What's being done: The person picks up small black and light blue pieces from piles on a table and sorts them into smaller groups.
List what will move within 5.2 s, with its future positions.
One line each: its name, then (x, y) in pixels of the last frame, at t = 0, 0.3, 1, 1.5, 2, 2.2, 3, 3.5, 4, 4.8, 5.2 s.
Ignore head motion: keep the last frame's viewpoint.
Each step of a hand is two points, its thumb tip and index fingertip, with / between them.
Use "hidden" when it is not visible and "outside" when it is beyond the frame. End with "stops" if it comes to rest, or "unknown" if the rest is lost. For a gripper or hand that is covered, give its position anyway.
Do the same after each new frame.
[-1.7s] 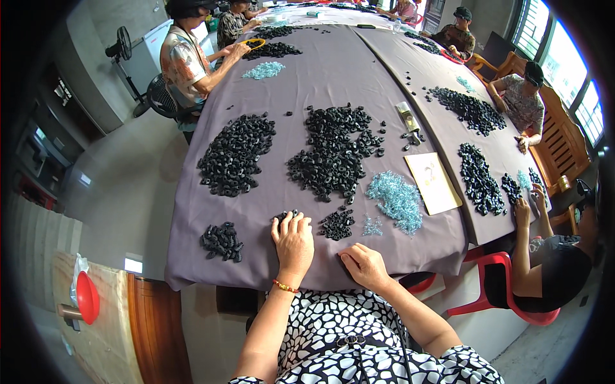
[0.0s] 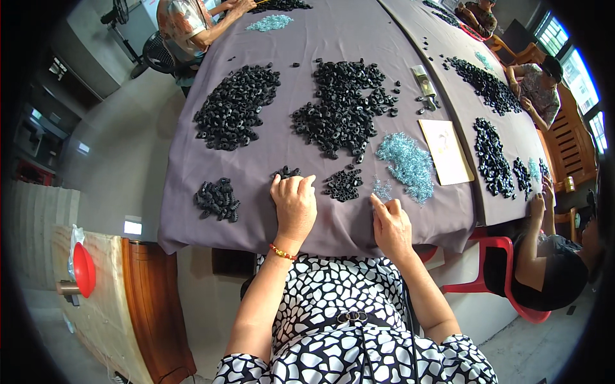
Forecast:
left hand: (312, 186)/(313, 175) (312, 186)/(314, 180) (311, 186)/(313, 176) (312, 186)/(311, 175) (310, 184)/(309, 173) (309, 184)/(307, 173) (297, 180)/(287, 167) (280, 177)/(268, 164) (330, 200)/(335, 194) (342, 212)/(344, 209) (346, 217)/(348, 211)
right hand: (379, 212)/(375, 195) (379, 209)/(376, 198) (377, 201)/(379, 196) (370, 200)/(378, 195) (370, 205)/(380, 202) (370, 205)/(379, 203) (370, 207)/(379, 203) (371, 208)/(378, 203) (371, 207)/(379, 203) (372, 208)/(380, 206) (375, 210)/(380, 210)

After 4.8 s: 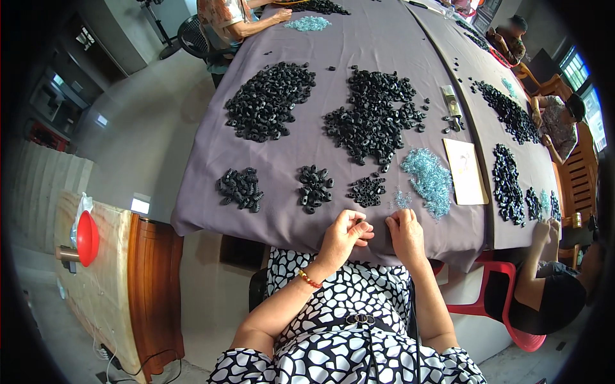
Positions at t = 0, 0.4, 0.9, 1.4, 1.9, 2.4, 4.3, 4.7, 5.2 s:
tiny translucent light blue piece: hidden (396, 218) (375, 228) (373, 230) hidden hidden hidden hidden hidden
small black plastic insert: hidden hidden hidden hidden hidden hidden (376, 207) (379, 214) (377, 221)
left hand: (362, 217)/(364, 215) (365, 222)/(367, 217) (365, 224)/(367, 223) (366, 226)/(370, 223) (366, 228)/(371, 226) (368, 229)/(370, 226) (363, 225)/(368, 224) stops
right hand: (390, 217)/(398, 216) (392, 220)/(397, 220) (376, 231)/(377, 227) (373, 233)/(376, 226) (373, 232)/(378, 226) (373, 231)/(375, 224) (381, 210)/(383, 207) (379, 215)/(386, 211) (379, 224)/(377, 216)

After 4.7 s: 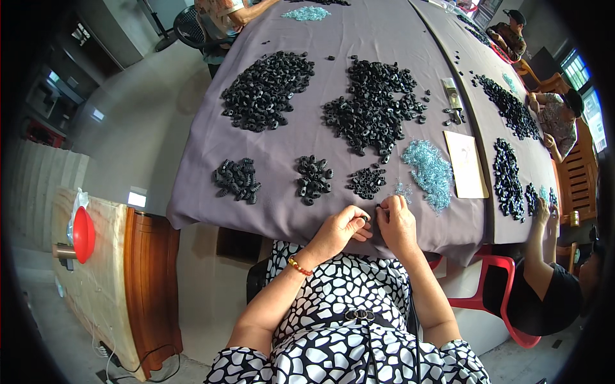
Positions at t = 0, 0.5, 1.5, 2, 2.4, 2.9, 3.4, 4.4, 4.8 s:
small black plastic insert: (379, 205) (377, 213) (370, 220) hidden hidden hidden hidden hidden hidden
right hand: (379, 207)/(387, 203) (379, 216)/(377, 208) (374, 215)/(371, 214) (371, 217)/(371, 218) (372, 213)/(372, 214) (370, 212)/(371, 221) stops

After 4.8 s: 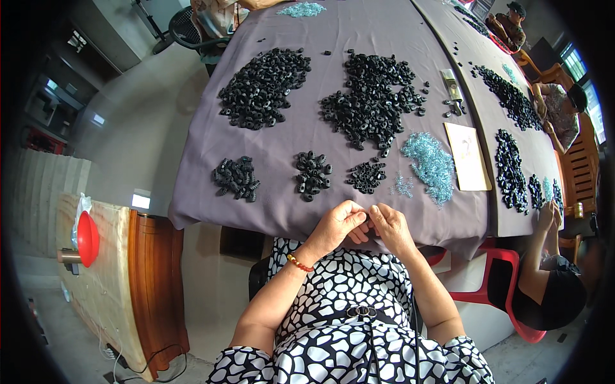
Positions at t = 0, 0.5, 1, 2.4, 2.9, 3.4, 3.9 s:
right hand: (370, 205)/(371, 219) (373, 203)/(372, 218) (370, 205)/(371, 222) (356, 223)/(371, 217) stops

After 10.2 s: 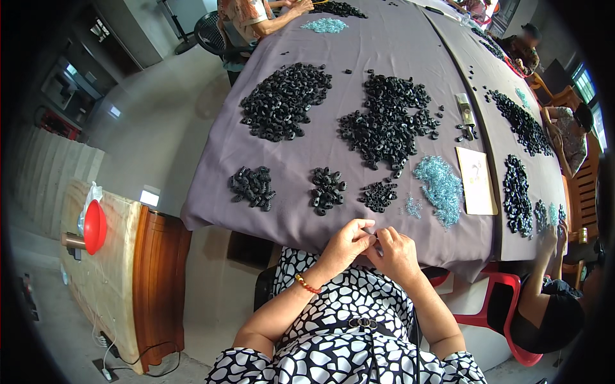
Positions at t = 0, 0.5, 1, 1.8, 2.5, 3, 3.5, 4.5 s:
left hand: (372, 234)/(374, 222) (372, 234)/(373, 220) (341, 201)/(344, 207) (341, 200)/(337, 199) (342, 198)/(340, 198) (365, 200)/(364, 194) (363, 205)/(367, 208) (372, 224)/(366, 225)
right hand: (371, 244)/(380, 237) (369, 243)/(381, 240) (380, 232)/(385, 219) (382, 229)/(384, 221) (384, 228)/(385, 219) (384, 228)/(385, 219) (383, 230)/(384, 220) (323, 269)/(312, 247)

